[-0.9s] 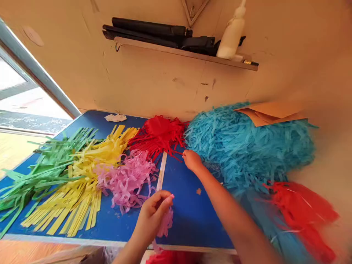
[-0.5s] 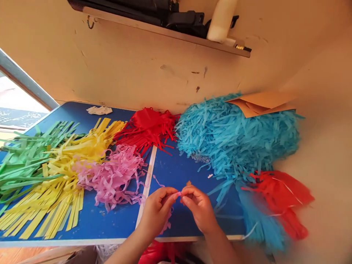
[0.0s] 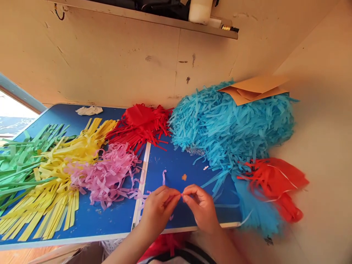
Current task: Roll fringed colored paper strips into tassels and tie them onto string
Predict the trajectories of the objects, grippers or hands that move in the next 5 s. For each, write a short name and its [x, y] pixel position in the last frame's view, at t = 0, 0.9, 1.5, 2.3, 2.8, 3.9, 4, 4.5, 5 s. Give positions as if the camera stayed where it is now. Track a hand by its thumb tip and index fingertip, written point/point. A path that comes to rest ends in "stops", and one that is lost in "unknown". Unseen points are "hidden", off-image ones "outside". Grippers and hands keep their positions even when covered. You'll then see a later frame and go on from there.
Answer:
pink paper tassel: [168, 207] [168, 212] [167, 208] [171, 199] [190, 216] [181, 223] [174, 221] [171, 223] [171, 225]
white string: [269, 200] [269, 200] [269, 200] [269, 200] [269, 200] [264, 196] [263, 198] [217, 195] [216, 195]
left hand: [178, 194]/[180, 197] [184, 205]/[186, 201] [183, 204]/[184, 201] [185, 200]/[189, 201] [204, 202]/[204, 199] [194, 199]/[187, 205] [189, 195]/[186, 195] [181, 197]/[180, 197] [181, 198]/[180, 198]
right hand: [184, 195]/[183, 195] [183, 201]/[186, 204] [191, 200]/[189, 204] [192, 201]/[184, 200] [210, 198]/[205, 198] [287, 165]/[282, 166] [298, 174]/[291, 172] [188, 199]/[187, 208] [187, 204]/[187, 212]

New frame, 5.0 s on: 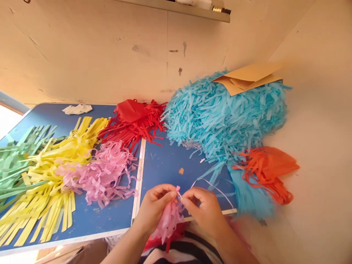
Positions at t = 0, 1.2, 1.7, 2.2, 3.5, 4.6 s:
pink paper tassel: [170, 218] [156, 201] [168, 212] stops
left hand: [177, 192]/[177, 192] [188, 220]/[192, 223] [90, 172]/[99, 168] [73, 163]/[76, 167] [68, 163]/[75, 161] [48, 158]/[57, 157]

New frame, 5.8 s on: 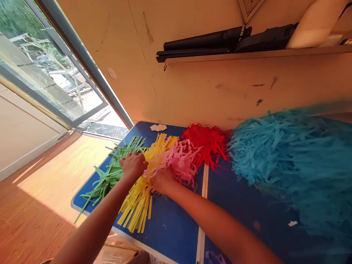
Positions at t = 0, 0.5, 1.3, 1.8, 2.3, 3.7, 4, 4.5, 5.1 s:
yellow fringed paper sheet: [147, 163] [146, 161] [202, 160] [236, 204] [240, 211] [242, 214] [242, 214] stops
left hand: [143, 160]/[142, 160] [132, 142]/[135, 144] [204, 173]/[206, 172] [233, 215]/[237, 213] [239, 236]/[247, 233] [232, 204]/[225, 207] [230, 203]/[228, 201] [234, 225]/[238, 215] [235, 212]/[236, 214]
right hand: [151, 178]/[153, 175] [150, 186]/[155, 175] [201, 217]/[195, 192] [280, 212]/[275, 192] [258, 236]/[254, 216] [254, 212]/[254, 217] [257, 212]/[258, 215] [257, 233]/[248, 221] [255, 222]/[254, 222]

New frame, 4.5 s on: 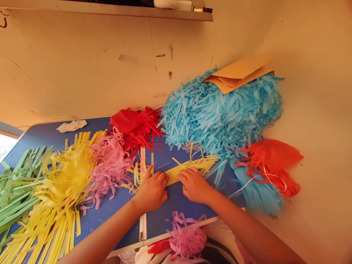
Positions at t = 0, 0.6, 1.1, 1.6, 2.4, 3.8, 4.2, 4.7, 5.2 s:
left hand: [167, 189]/[169, 180] [165, 180]/[168, 180] [162, 175]/[160, 179] [161, 174]/[158, 179] [170, 179]/[173, 175] [165, 170]/[163, 172] [170, 172]/[174, 172] [171, 171]/[172, 172] [167, 176]/[166, 179]
right hand: [183, 185]/[177, 180] [181, 178]/[181, 178] [184, 172]/[186, 175] [182, 169]/[188, 173] [178, 173]/[178, 175] [186, 166]/[187, 167] [180, 169]/[181, 172] [178, 169]/[180, 171] [187, 170]/[189, 172]

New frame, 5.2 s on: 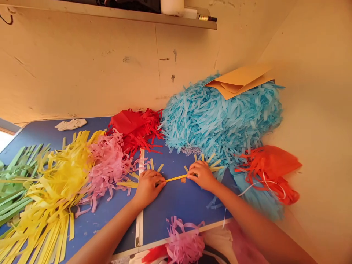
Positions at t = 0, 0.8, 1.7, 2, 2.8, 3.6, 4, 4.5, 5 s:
yellow fringed paper sheet: [176, 178] [175, 178] [181, 210] [175, 217] [158, 223] [169, 226] [168, 222] [170, 212] [173, 204]
left hand: [165, 180]/[165, 183] [173, 180]/[176, 180] [172, 195]/[176, 197] [173, 202]/[178, 200] [170, 188]/[169, 191] [176, 195]/[178, 198] [177, 200]/[178, 200] [184, 204]/[183, 202] [188, 203]/[193, 206]
right hand: [187, 174]/[188, 176] [178, 177]/[179, 181] [176, 198]/[180, 196] [174, 201]/[178, 200] [181, 175]/[177, 176] [182, 194]/[182, 193] [185, 193]/[184, 194] [183, 199]/[183, 203] [199, 201]/[194, 203]

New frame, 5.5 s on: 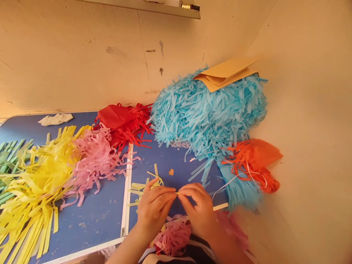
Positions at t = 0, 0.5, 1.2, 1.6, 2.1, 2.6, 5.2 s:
white string: [238, 175] [238, 175] [233, 178] [235, 177] [236, 175] [184, 190] hidden
yellow fringed paper sheet: [157, 192] [154, 191] [164, 206] [160, 208] [155, 206] [149, 225] hidden
left hand: [171, 194]/[177, 197] [171, 194]/[175, 196] [170, 192]/[168, 193] [164, 193]/[163, 191] [159, 190]/[158, 187] [154, 193]/[152, 190] outside
right hand: [181, 193]/[178, 196] [180, 192]/[176, 196] [250, 164]/[250, 167] [263, 165]/[260, 164] [264, 169]/[260, 171] [173, 189]/[170, 193] unknown

